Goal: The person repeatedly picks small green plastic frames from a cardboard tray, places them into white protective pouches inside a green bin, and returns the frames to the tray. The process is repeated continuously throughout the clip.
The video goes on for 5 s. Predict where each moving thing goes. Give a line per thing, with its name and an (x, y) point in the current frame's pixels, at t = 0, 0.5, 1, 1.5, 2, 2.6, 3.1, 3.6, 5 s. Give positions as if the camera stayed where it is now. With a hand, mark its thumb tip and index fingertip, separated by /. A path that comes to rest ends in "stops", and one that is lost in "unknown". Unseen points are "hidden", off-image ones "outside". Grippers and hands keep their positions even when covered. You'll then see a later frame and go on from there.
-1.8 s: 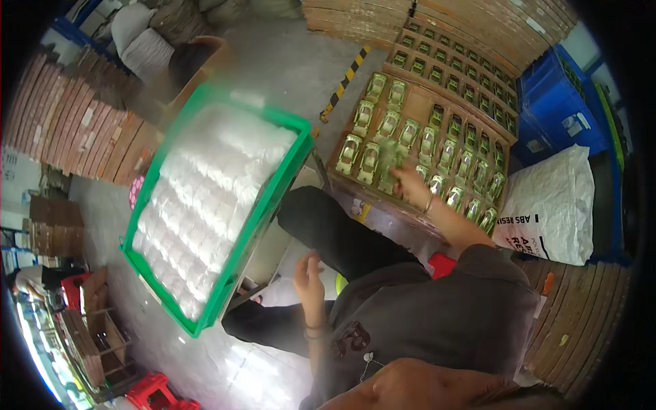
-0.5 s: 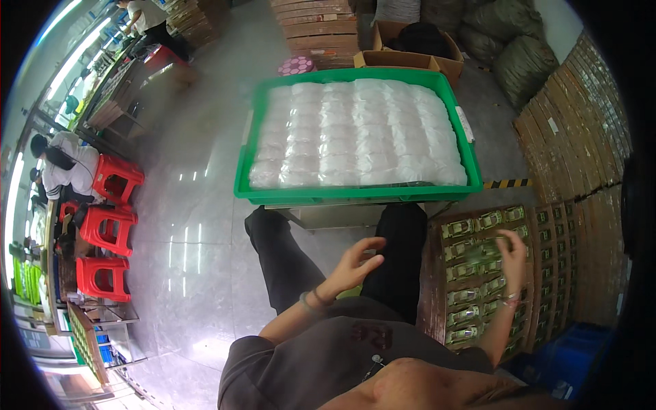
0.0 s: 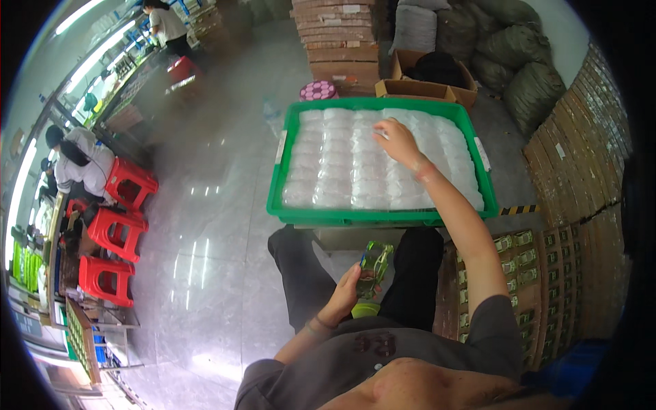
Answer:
green toy car shell: (373, 269) (355, 264) (360, 253) (360, 252) (363, 256) (365, 255) (366, 264) (371, 258) (529, 295)
clear plastic window piece: hidden (370, 106) (384, 232) (361, 244) (362, 251) hidden hidden hidden hidden
left hand: (357, 265)/(373, 264) (337, 261)/(359, 265) (342, 253)/(365, 254) (343, 251)/(366, 249) (344, 252)/(366, 255) (360, 255)/(367, 250) (362, 255)/(365, 256) (363, 250)/(362, 257) (384, 269)/(387, 269)
right hand: (374, 135)/(376, 128) (371, 116)/(374, 113) (402, 222)/(400, 213) (372, 240)/(368, 232) (369, 237)/(362, 231) (370, 246)/(363, 232) (369, 251)/(364, 243) (370, 249)/(372, 247) (523, 308)/(521, 315)

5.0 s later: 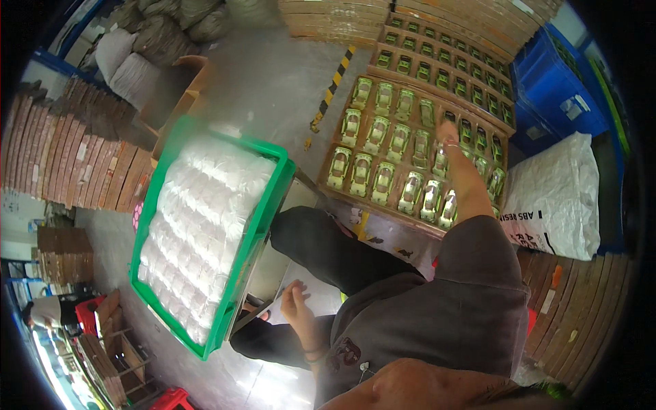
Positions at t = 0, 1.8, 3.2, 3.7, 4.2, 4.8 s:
green toy car shell: (449, 121) (258, 336) (242, 345) (245, 343) (251, 328) (318, 255)
clear plastic window piece: hidden (178, 227) (260, 313) (268, 308) hidden hidden
left hand: (294, 287)/(298, 281) (267, 313)/(273, 297) (254, 323)/(268, 296) (263, 313)/(269, 299) (264, 302)/(270, 300) (312, 270)/(302, 258)
right hand: (434, 120)/(441, 123) (165, 224)/(169, 222) (249, 302)/(245, 302) (260, 301)/(249, 300) (271, 296)/(268, 291) (335, 253)/(335, 251)

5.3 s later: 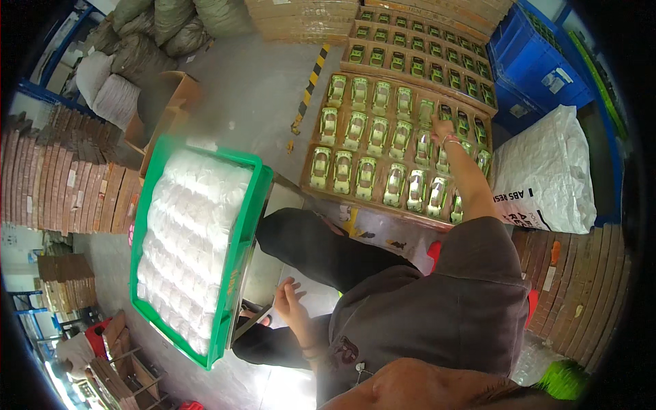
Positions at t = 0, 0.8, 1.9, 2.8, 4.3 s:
green toy car shell: (445, 115) (369, 155) (273, 303) (260, 301) (281, 296)
left hand: (287, 285)/(290, 279) (300, 280)/(290, 268) (263, 322)/(269, 307) (244, 328)/(253, 308) (257, 314)/(263, 309)
right hand: (433, 118)/(436, 124) (373, 146)/(363, 137) (157, 223)/(146, 221) (221, 290)/(221, 291) (260, 315)/(245, 315)

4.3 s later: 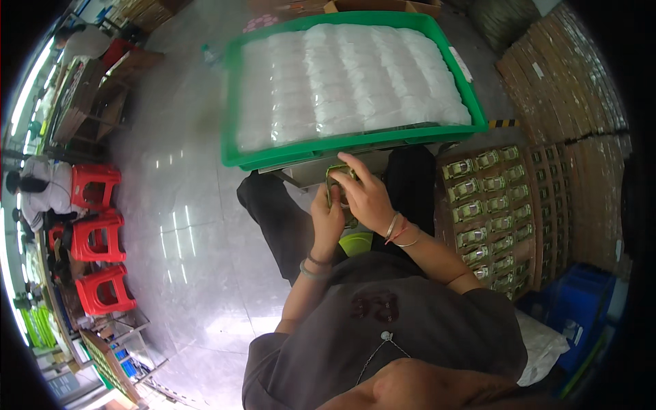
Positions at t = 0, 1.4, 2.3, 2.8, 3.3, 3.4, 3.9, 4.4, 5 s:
green toy car shell: (342, 195) (523, 251) stops
green toy car shell: hidden (518, 271) (443, 217) (339, 215) (326, 214) (328, 209) (331, 194) (335, 198) (341, 200)
clear plastic window piece: hidden hidden hidden hidden (330, 1) (337, 2) (344, 173) (329, 194) (337, 196)
left hand: (336, 184)/(341, 186) (393, 196)/(396, 196) (421, 217)/(420, 188) (330, 208)/(347, 203) (311, 206)/(332, 201) (308, 203)/(333, 198) (300, 190)/(339, 185) (303, 192)/(337, 184) (312, 191)/(340, 190)
right hand: (343, 189)/(338, 173) (515, 261)/(510, 266) (453, 205)/(452, 195) (318, 26)/(316, 24) outside outside (354, 161)/(343, 146) (340, 187)/(326, 180) (340, 182)/(336, 175)

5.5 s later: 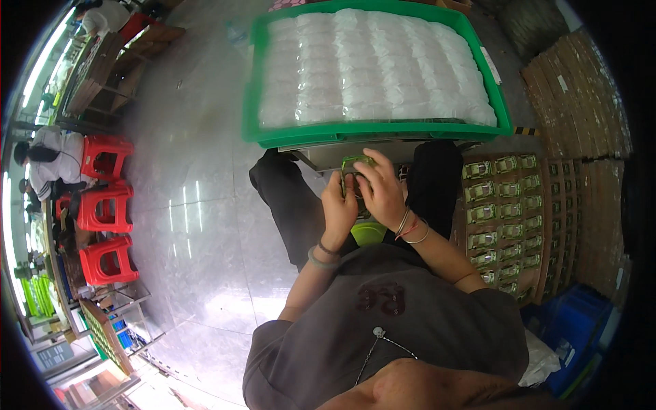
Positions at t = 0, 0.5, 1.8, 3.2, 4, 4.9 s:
green toy car shell: (357, 186) (356, 179) (521, 281) stops
green toy car shell: hidden hidden (529, 294) (351, 188) (356, 180) (365, 191)
clear plastic window piece: hidden hidden hidden (372, 59) (409, 125) (364, 185)
left hand: (349, 176)/(348, 180) (367, 177)/(371, 171) (396, 203)/(396, 200) (332, 178)/(358, 175) (334, 172)/(364, 172) (345, 179)/(366, 175)
right hand: (359, 177)/(361, 163) (377, 178)/(381, 172) (528, 288)/(532, 295) (378, 62)/(376, 58) (424, 104)/(418, 103) (369, 178)/(356, 172)

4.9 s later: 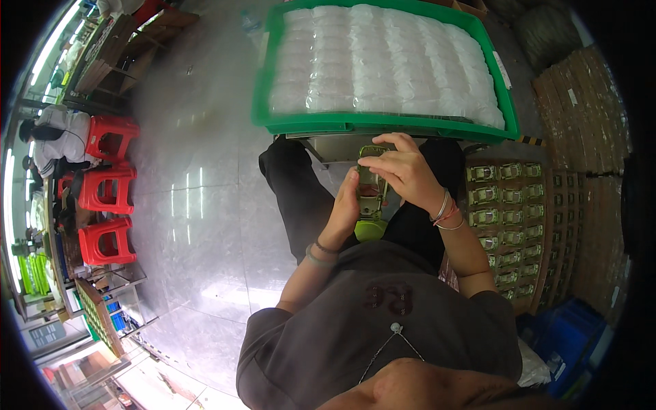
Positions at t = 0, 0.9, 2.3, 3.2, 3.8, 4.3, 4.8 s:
green toy car shell: (371, 181) (370, 183) (505, 311) (519, 308) hidden hidden hidden
cardboard tray of green cars: (565, 236) (565, 236) (565, 236) (562, 237) (526, 238) (513, 241) (515, 236)
left hand: (351, 170)/(372, 168) (366, 177)/(370, 176) (438, 205)/(438, 207) (425, 197)/(424, 200) (414, 199)/(415, 202) (407, 198)/(409, 201) (392, 192)/(395, 195)
right hand: (376, 170)/(363, 162) (377, 175)/(367, 161) (500, 311)/(498, 312) (542, 256)/(544, 253) (485, 263)/(489, 260) (463, 275)/(468, 271) (463, 202)/(469, 194)

